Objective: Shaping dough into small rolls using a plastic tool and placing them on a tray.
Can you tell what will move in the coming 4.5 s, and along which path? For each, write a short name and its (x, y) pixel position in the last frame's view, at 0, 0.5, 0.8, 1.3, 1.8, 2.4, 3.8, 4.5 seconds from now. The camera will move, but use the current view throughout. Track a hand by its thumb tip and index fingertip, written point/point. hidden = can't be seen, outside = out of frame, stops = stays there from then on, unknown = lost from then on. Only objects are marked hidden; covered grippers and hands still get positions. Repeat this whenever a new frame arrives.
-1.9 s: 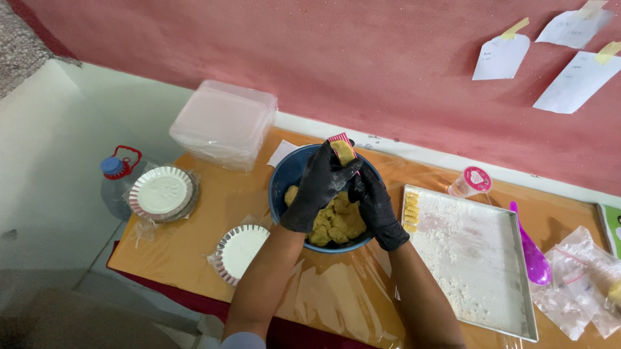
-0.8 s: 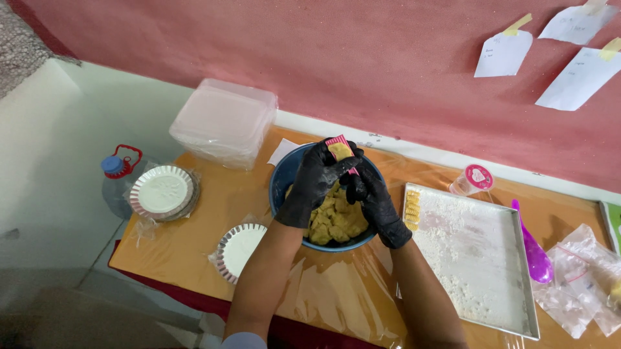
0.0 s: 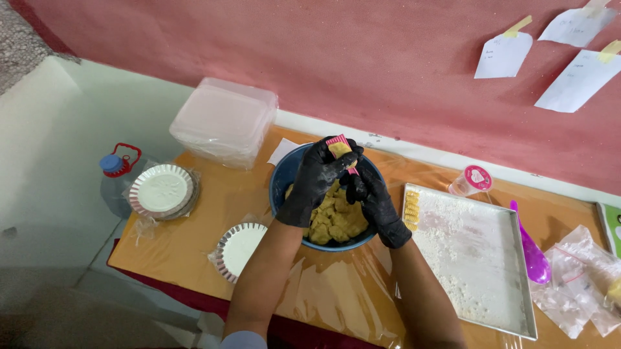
small piece of yellow dough: (341, 151) (340, 156) (341, 153) (341, 157) (340, 157) (348, 154) (353, 149) (352, 145)
left hand: (360, 157)/(357, 142) (353, 150)/(346, 139) (356, 150)/(346, 134) (348, 143)/(343, 133) (343, 138)/(339, 132) (349, 138)/(344, 133) (342, 141)/(340, 136) (359, 148)/(351, 142)
right hand: (355, 189)/(355, 162) (352, 183)/(351, 166) (350, 182)/(348, 166) (352, 183)/(351, 166) (352, 185)/(351, 168) (355, 189)/(358, 158) (359, 174)/(353, 164) (361, 176)/(359, 157)

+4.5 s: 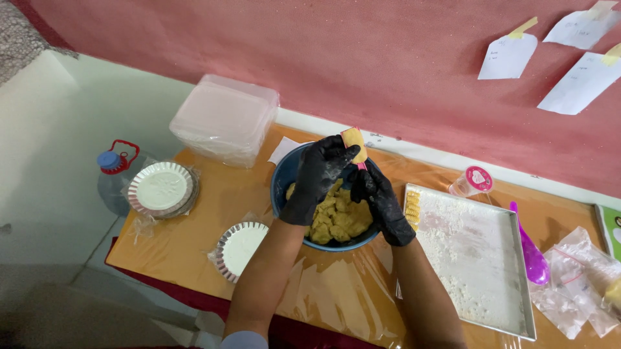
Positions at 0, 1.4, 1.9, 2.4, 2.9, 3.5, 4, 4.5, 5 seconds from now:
pink ridged plastic shaping tool: (356, 149) (353, 148) (354, 148) (353, 148) (352, 147) (347, 151) stops
small piece of yellow dough: (354, 144) (353, 145) (353, 144) (352, 144) (351, 144) (345, 146) stops

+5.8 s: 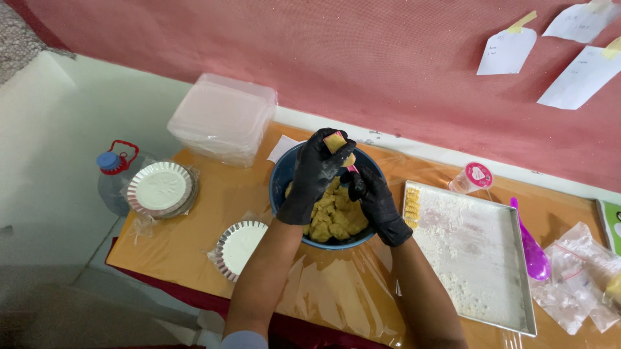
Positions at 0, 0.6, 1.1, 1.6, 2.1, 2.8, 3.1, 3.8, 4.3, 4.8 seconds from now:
left hand: (351, 148)/(341, 134) (342, 138)/(340, 133) (349, 146)/(345, 133) (347, 145)/(343, 139) (344, 136)/(342, 132) (344, 131)/(345, 132) (330, 132)/(336, 129) (346, 140)/(339, 131) stops

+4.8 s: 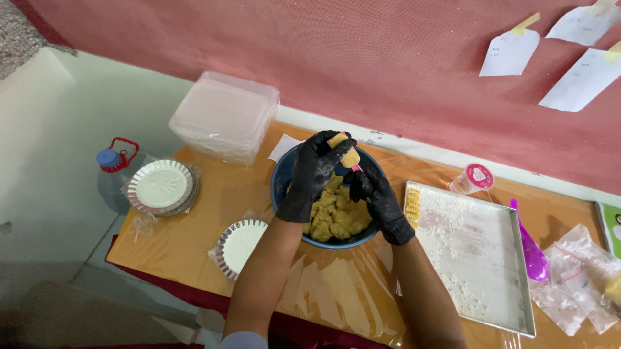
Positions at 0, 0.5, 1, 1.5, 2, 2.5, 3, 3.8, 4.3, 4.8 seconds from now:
pink ridged plastic shaping tool: (346, 152) (346, 152) (344, 152) (347, 151) (349, 149) (350, 149) (368, 170) (365, 166) (371, 166) (370, 172)
small piece of yellow dough: (345, 150) (343, 148) (342, 149) (343, 145) (347, 145) (348, 145) (374, 169) (372, 163) (379, 163) (379, 169)
left hand: (352, 140)/(344, 133) (354, 151)/(349, 142) (355, 148)/(349, 138) (362, 156)/(354, 153) (369, 162)/(361, 156) (371, 152)/(366, 140) (368, 175)/(365, 154) (371, 174)/(366, 159) (376, 172)/(375, 167) (385, 177)/(381, 175)
right hand: (358, 184)/(359, 165) (356, 189)/(361, 161) (355, 184)/(359, 158) (362, 186)/(361, 162) (357, 187)/(358, 158) (351, 185)/(355, 156) (384, 174)/(392, 150) (378, 166)/(387, 150) (379, 168)/(389, 151) (377, 169)/(384, 155)

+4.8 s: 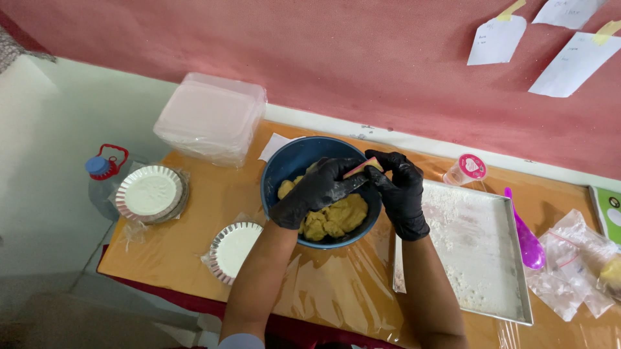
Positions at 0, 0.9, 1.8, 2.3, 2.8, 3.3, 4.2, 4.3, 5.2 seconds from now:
pink ridged plastic shaping tool: (359, 169) (355, 171) (339, 146) (335, 143) (344, 149) (360, 165) (341, 148) stops
small piece of yellow dough: (369, 166) (362, 170) (342, 145) (337, 142) (347, 147) (364, 160) (342, 149) stops
left hand: (375, 174)/(371, 172) (366, 175)/(365, 174) (343, 145)/(339, 143) (338, 142)/(334, 139) (348, 146)/(343, 139) (372, 165)/(366, 147) (348, 145)/(344, 142) (355, 150)/(349, 142) (349, 150)/(344, 139)
right hand: (367, 165)/(374, 150) (369, 161)/(370, 157) (360, 162)/(364, 153) (351, 188)/(350, 173) (350, 173)/(352, 154) (367, 170)/(370, 163) (344, 170)/(338, 169) stops

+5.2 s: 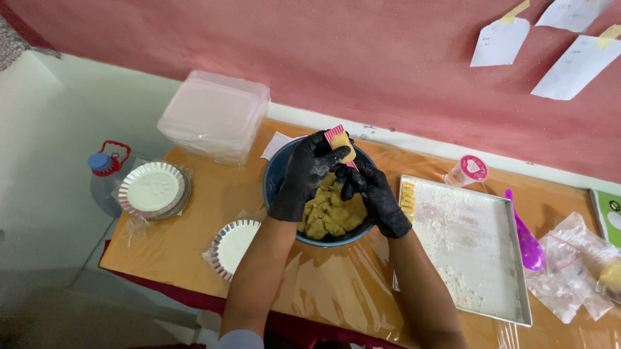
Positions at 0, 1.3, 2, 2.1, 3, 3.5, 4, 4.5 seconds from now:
left hand: (351, 149)/(347, 138) (344, 143)/(336, 121) (343, 141)/(336, 121) (345, 143)/(337, 122) (333, 136)/(332, 122) (336, 135)/(335, 123) (348, 151)/(340, 115) (351, 156)/(338, 114)
right hand: (345, 167)/(339, 167) (348, 168)/(340, 170) (347, 170)/(339, 168) (347, 167)/(338, 167) (347, 169)/(338, 170) (347, 169)/(339, 171) (353, 164)/(347, 156) (354, 166)/(349, 152)

